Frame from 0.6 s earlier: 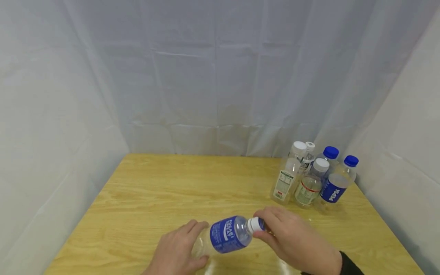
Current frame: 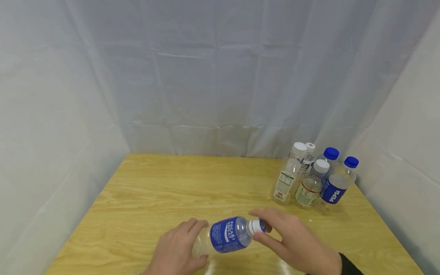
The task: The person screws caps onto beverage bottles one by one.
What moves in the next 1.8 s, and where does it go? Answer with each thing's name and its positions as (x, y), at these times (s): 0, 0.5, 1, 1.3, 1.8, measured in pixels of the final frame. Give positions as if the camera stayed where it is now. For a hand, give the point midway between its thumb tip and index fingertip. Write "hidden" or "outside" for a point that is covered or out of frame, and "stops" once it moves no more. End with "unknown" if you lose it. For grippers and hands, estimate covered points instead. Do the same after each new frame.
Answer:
Pocari Sweat bottle with blue label: (225, 235) (227, 238) (228, 235) (228, 231) (254, 216)
white and blue bottle cap: (258, 226) (260, 229) (260, 224) (260, 220) (283, 200)
right hand: (245, 224) (248, 228) (248, 222) (247, 217) (269, 198)

